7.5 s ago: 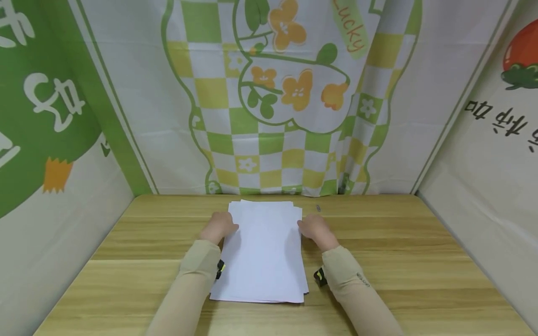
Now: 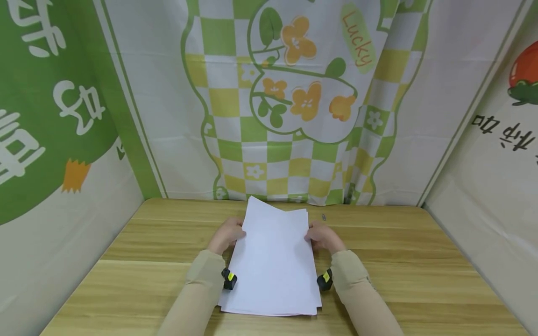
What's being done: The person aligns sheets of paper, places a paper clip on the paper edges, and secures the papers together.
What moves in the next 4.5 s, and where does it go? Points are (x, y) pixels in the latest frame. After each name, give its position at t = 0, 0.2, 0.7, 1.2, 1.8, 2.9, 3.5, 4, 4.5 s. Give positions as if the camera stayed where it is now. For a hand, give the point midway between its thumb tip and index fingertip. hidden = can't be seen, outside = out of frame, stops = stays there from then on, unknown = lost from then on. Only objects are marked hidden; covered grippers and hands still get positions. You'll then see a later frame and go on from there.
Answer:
stack of white paper sheets: (273, 258) (273, 256) (273, 251) (274, 243) (275, 237) (278, 227) (279, 219) (279, 213) (279, 209)
left hand: (239, 231) (239, 227) (234, 225) (236, 217) (236, 209) (238, 200) (240, 196) (240, 195) (240, 191)
right hand: (300, 233) (299, 233) (299, 227) (301, 218) (302, 211) (304, 202) (307, 196) (308, 192) (310, 188)

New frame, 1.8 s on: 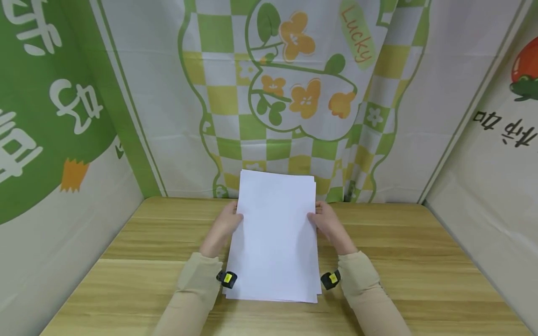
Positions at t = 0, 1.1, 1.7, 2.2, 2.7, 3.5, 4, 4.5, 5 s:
stack of white paper sheets: (274, 235) (277, 225) (279, 217) (278, 212) (278, 207) stops
left hand: (236, 208) (238, 199) (240, 195) (239, 193) (238, 190) (240, 192) (240, 194) stops
right hand: (302, 209) (304, 200) (306, 195) (308, 190) (309, 186) (308, 188) (307, 190) (306, 193) (304, 195)

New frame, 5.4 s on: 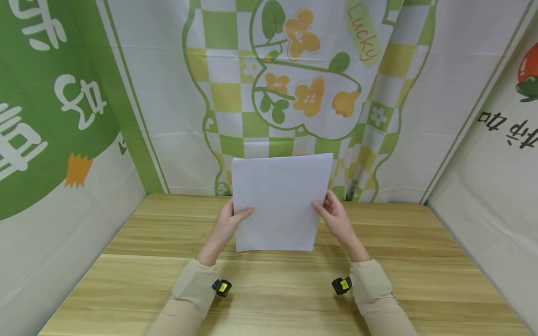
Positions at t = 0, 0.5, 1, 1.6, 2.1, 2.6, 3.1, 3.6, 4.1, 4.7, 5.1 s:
left hand: (246, 200) (247, 202) (248, 202) (247, 201) (250, 199) (249, 199) (247, 195) (247, 189) (245, 184) stops
right hand: (306, 196) (305, 198) (304, 197) (304, 195) (307, 194) (307, 196) (309, 194) (309, 189) (310, 186) stops

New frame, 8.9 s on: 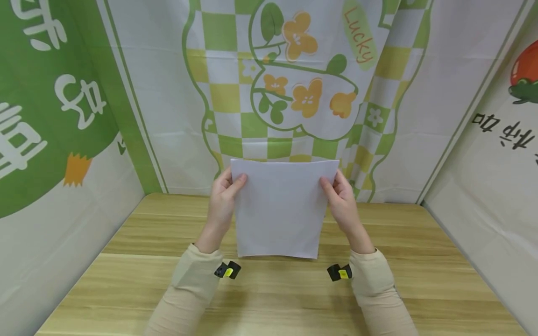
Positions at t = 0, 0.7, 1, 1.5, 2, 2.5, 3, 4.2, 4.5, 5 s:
left hand: (241, 172) (241, 173) (241, 173) (244, 181) (244, 185) (243, 184) (243, 180) (246, 193) stops
right hand: (312, 173) (312, 174) (311, 175) (311, 175) (310, 177) (306, 192) (306, 193) (304, 196) (303, 194) (305, 191)

